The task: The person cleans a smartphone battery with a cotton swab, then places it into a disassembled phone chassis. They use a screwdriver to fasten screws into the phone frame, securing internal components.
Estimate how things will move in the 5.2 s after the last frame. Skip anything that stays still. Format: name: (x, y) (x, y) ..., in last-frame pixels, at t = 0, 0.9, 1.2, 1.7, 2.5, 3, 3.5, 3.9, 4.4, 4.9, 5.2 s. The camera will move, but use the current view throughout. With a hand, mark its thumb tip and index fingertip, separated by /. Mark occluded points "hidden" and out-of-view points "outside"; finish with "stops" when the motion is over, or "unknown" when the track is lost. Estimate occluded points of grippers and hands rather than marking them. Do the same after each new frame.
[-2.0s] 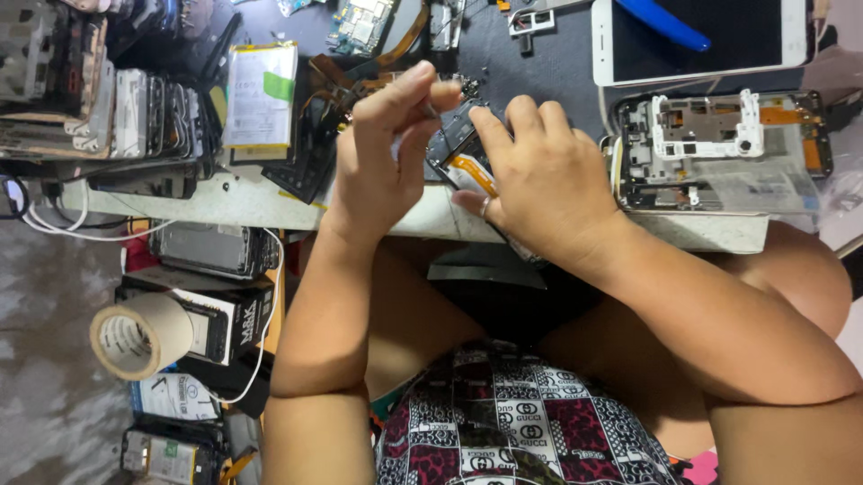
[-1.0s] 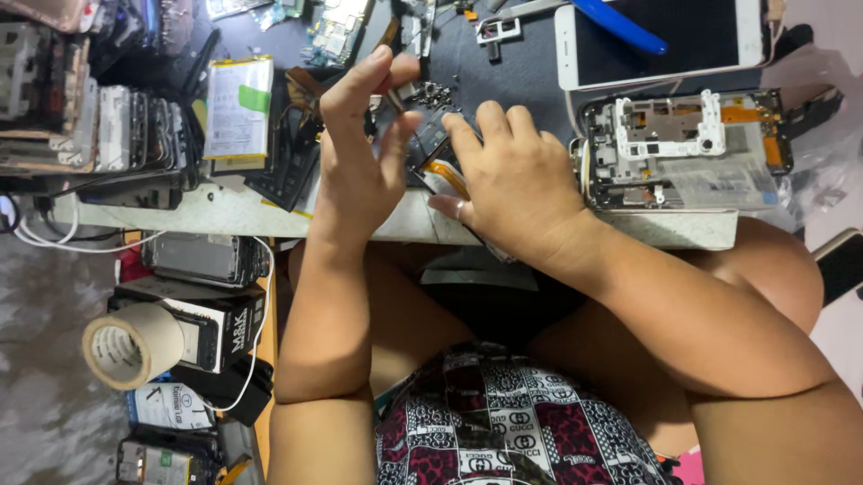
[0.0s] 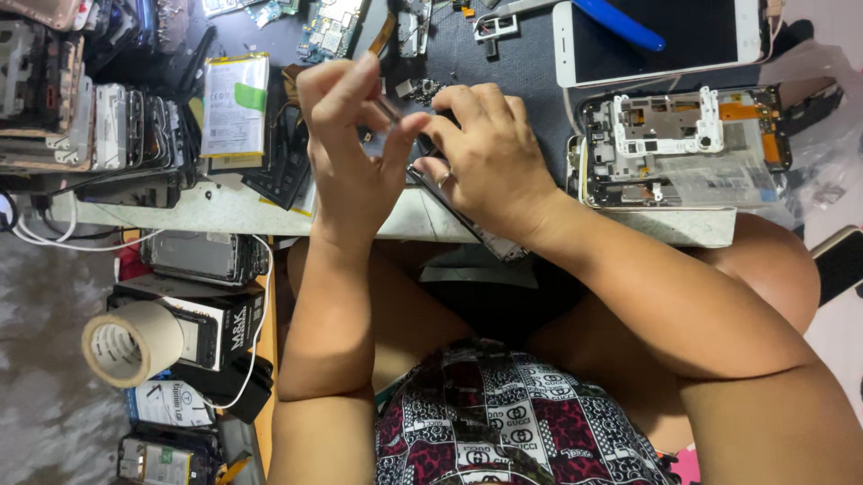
precision screwdriver with red cap: (388, 110) (386, 109) (379, 113) (363, 116) (353, 120) (356, 123) (357, 122) (358, 123) (360, 123) (381, 128) (380, 124)
left hand: (419, 110)/(366, 61) (407, 106)/(362, 61) (408, 116)/(348, 69) (396, 119)/(316, 83) (389, 120)/(299, 95) (389, 122)/(304, 97) (394, 121)/(307, 97) (394, 124)/(313, 101) (396, 122)/(314, 100) (405, 129)/(348, 103) (408, 124)/(352, 95)
right hand: (419, 167)/(417, 122) (427, 147)/(422, 124) (427, 146)/(420, 126) (427, 146)/(420, 127) (418, 143)/(419, 128) (424, 142)/(420, 127) (423, 142)/(420, 128) (423, 141)/(419, 128) stops

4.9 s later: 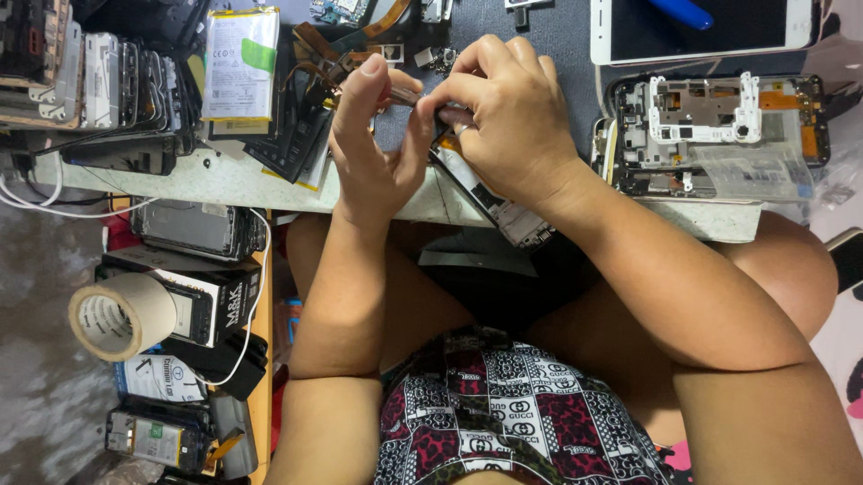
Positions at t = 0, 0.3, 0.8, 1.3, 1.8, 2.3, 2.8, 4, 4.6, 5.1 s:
precision screwdriver with red cap: (402, 96) (401, 91) (373, 84) (376, 100) (374, 96) (374, 98) (375, 98) (382, 103) (417, 83) (425, 69)
left hand: (425, 100)/(370, 63) (429, 94)/(375, 55) (414, 90)/(319, 52) (412, 101)/(336, 69) (411, 100)/(333, 64) (411, 98)/(332, 64) (411, 100)/(333, 66) (417, 104)/(345, 71) (426, 101)/(416, 67) (435, 87)/(409, 32)
right hand: (445, 112)/(438, 104) (448, 111)/(434, 107) (442, 115)/(438, 101) (440, 102)/(446, 101) (436, 102)/(442, 94) (436, 101)/(441, 96) (442, 98)/(448, 92) (453, 70)/(451, 66) (452, 136)/(443, 105) (453, 126)/(443, 101)

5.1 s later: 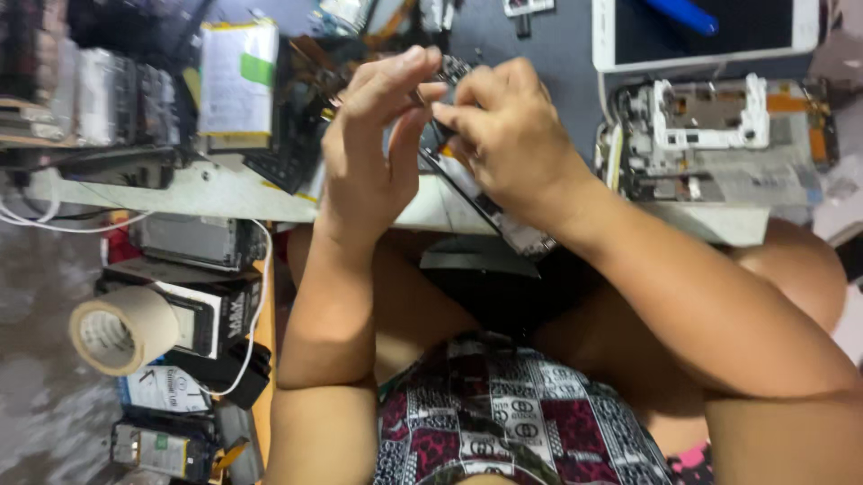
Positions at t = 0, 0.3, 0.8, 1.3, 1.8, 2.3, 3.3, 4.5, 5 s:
precision screwdriver with red cap: (419, 94) (404, 99) (398, 103) (396, 112) (385, 106) (370, 109) (371, 112) (367, 110) (402, 121)
left hand: (430, 110)/(402, 61) (418, 99)/(391, 53) (409, 108)/(378, 59) (417, 110)/(374, 66) (417, 111)/(353, 68) (407, 113)/(330, 83) (407, 115)/(335, 89) (409, 114)/(314, 79) (437, 129)/(364, 91)
right hand: (450, 145)/(440, 121) (455, 143)/(434, 121) (449, 139)/(435, 116) (449, 135)/(434, 117) (450, 135)/(437, 117) (448, 136)/(439, 124) (447, 138)/(440, 125) (465, 135)/(444, 122) (478, 125)/(452, 105)

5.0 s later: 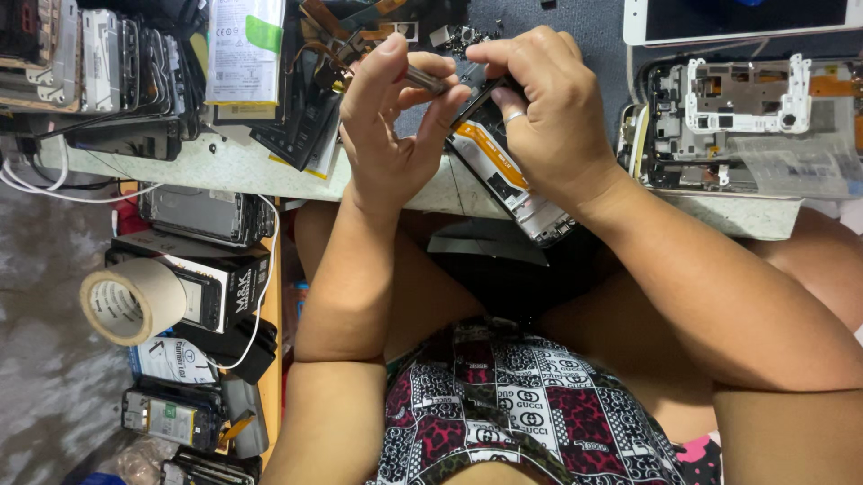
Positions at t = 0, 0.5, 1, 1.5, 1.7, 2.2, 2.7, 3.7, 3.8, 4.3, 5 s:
precision screwdriver with red cap: (426, 81) (457, 82) (458, 56) (458, 61) (456, 60) (448, 67) (455, 52) (439, 66) (429, 66) (397, 74) (356, 80)
left hand: (461, 93)/(388, 44) (466, 93)/(443, 45) (476, 69)/(448, 6) (465, 63)/(456, 11) (471, 66)/(449, 7) (481, 70)/(439, 8) (466, 68)/outside (460, 78)/(407, 20) (461, 78)/(398, 22) (424, 79)/(349, 39) (380, 81)/(291, 51)
right hand: (505, 91)/(479, 67) (508, 86)/(484, 70) (504, 81)/(481, 63) (501, 81)/(480, 67) (504, 82)/(478, 68) (500, 84)/(479, 72) (492, 86)/(478, 75) (487, 86)/(476, 77) (487, 87)/(476, 78) (488, 85)/(473, 76) (470, 82)/(473, 74)

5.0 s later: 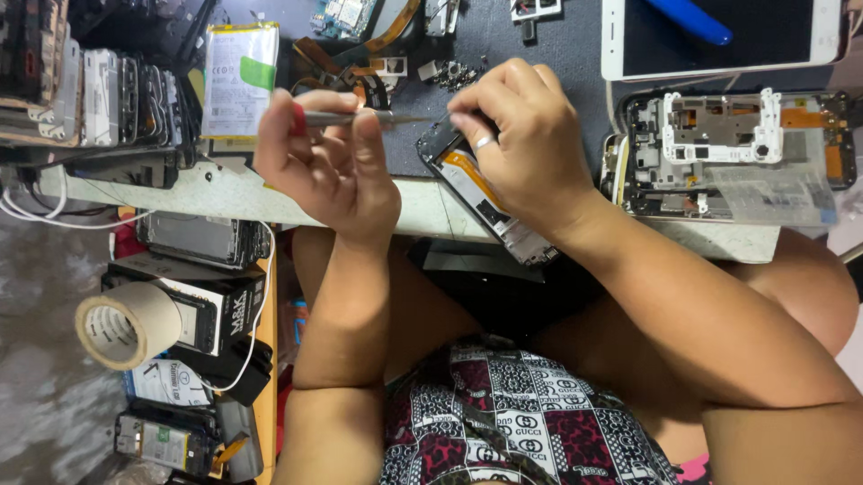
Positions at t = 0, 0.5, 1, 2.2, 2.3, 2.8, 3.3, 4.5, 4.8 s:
precision screwdriver with red cap: (345, 119) (362, 131) (370, 130) (367, 132) (368, 133) (399, 133) (380, 115) (374, 120) (388, 117)
left hand: (369, 118)/(282, 94) (374, 133)/(311, 116) (383, 130)/(328, 115) (380, 133)/(327, 119) (383, 134)/(330, 119) (392, 138)/(368, 112) (402, 124)/(350, 97) (410, 115)/(341, 94) (409, 120)/(363, 84)
right hand: (457, 115)/(459, 108) (456, 114)/(450, 77) (460, 118)/(453, 106) stops

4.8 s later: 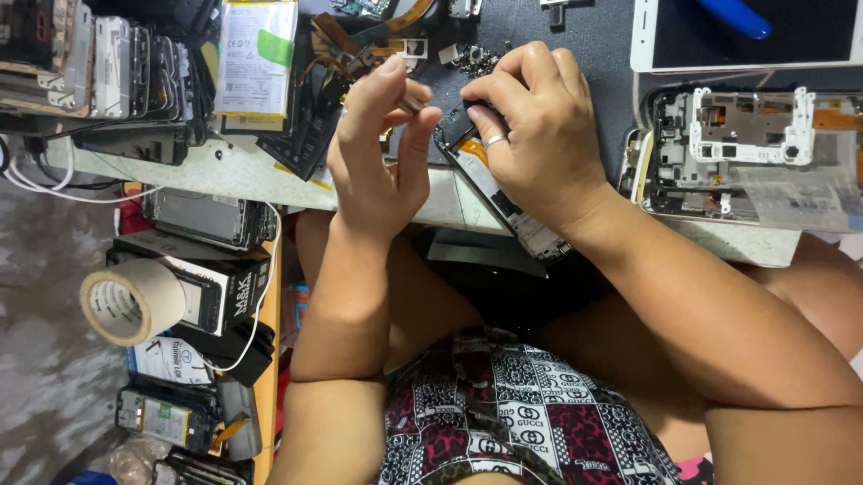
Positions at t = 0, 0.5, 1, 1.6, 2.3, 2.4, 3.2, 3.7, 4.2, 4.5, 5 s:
precision screwdriver with red cap: (409, 105) (419, 107) (424, 110) (406, 108) (411, 101) (415, 110) (400, 103) (384, 109) (367, 113) (348, 123) (346, 126)
black phone chassis with orange flex cable: (507, 183) (508, 178) (508, 180) (509, 180) (507, 181) (510, 182) (507, 183) (504, 182) (505, 184) (508, 183) (518, 163)
left hand: (429, 109)/(386, 70) (442, 109)/(403, 68) (448, 105)/(407, 69) (430, 105)/(373, 64) (432, 107)/(388, 68) (437, 109)/(384, 69) (433, 107)/(367, 67) (417, 105)/(339, 78) (407, 109)/(317, 93) (386, 118)/(280, 115) (383, 116)/(274, 115)
right hand: (473, 111)/(474, 104) (473, 109)/(471, 96) (473, 111)/(472, 96) (473, 110)/(471, 97) (471, 110)/(470, 98) (471, 112)/(470, 99) (471, 113)/(470, 100) (463, 123)/(463, 103) (456, 132)/(456, 119) (447, 131)/(446, 129) (448, 117)/(450, 118)

